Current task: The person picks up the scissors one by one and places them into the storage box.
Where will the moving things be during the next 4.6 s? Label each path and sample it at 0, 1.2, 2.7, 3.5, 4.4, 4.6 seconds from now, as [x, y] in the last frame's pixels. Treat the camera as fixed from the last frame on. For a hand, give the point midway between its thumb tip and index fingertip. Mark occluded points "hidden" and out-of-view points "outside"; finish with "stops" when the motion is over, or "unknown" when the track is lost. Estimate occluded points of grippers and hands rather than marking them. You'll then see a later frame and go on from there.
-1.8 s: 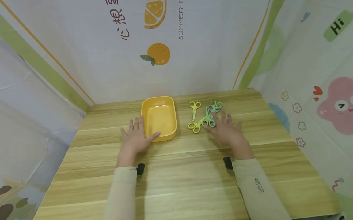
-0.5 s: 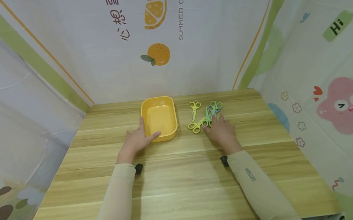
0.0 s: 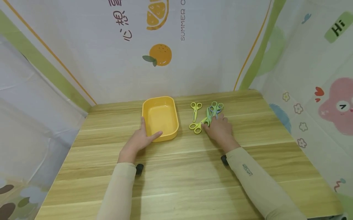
green scissors: [209, 117] [209, 117] [211, 107] [207, 101] [196, 101] [192, 103]
right hand: [206, 122] [205, 129] [207, 119] [204, 113] [194, 111] [190, 112]

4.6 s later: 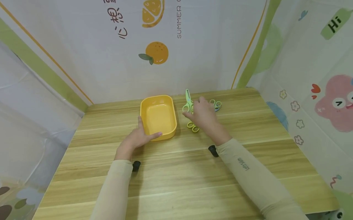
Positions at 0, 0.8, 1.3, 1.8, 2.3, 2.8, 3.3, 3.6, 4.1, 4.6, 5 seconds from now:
green scissors: [189, 101] [175, 110] [171, 114] [169, 119] [163, 126] stops
right hand: [187, 111] [173, 116] [169, 123] [166, 125] [166, 126] [169, 122] [174, 116] [183, 113] [188, 118] [188, 126] [190, 128]

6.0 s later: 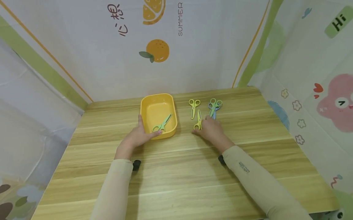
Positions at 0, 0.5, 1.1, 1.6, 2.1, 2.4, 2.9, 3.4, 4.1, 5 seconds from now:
yellow scissors: [199, 122] [199, 122] [198, 121] [197, 121] [197, 122] [199, 120] [200, 114] [197, 107] [182, 104] [164, 108]
right hand: [195, 133] [195, 132] [195, 132] [195, 132] [194, 133] [197, 132] [198, 124] [195, 116] [181, 114] [164, 118]

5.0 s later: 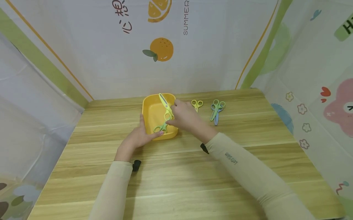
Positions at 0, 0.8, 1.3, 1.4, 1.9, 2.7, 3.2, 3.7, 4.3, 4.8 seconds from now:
yellow scissors: [168, 108] [165, 117] [169, 123] stops
yellow scissors: [196, 107] [196, 107] [196, 107] [196, 107] [196, 107] [196, 108] [195, 113] [194, 117] [193, 119] [196, 120]
right hand: [167, 119] [166, 127] [169, 121] [170, 120] [179, 116] [191, 118] [191, 124] [192, 131] [192, 124] [196, 129]

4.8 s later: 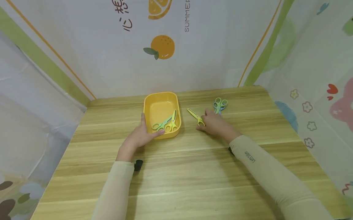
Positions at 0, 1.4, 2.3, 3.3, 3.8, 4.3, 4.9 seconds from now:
yellow scissors: [198, 119] [199, 122] [200, 122] [175, 104] [166, 107] [161, 119] [164, 120]
right hand: [198, 127] [200, 132] [201, 133] [177, 115] [166, 117] [164, 125] [171, 113]

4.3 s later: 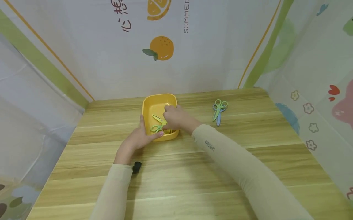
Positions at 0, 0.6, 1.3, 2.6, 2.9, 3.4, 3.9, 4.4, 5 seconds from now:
green scissors: [218, 108] [218, 108] [218, 108] [218, 108] [219, 108] [216, 111] [206, 114] [198, 117] [200, 119]
right hand: [163, 126] [170, 114] [200, 104] [224, 110] [223, 109] [225, 114] [211, 120] [201, 126] [200, 116]

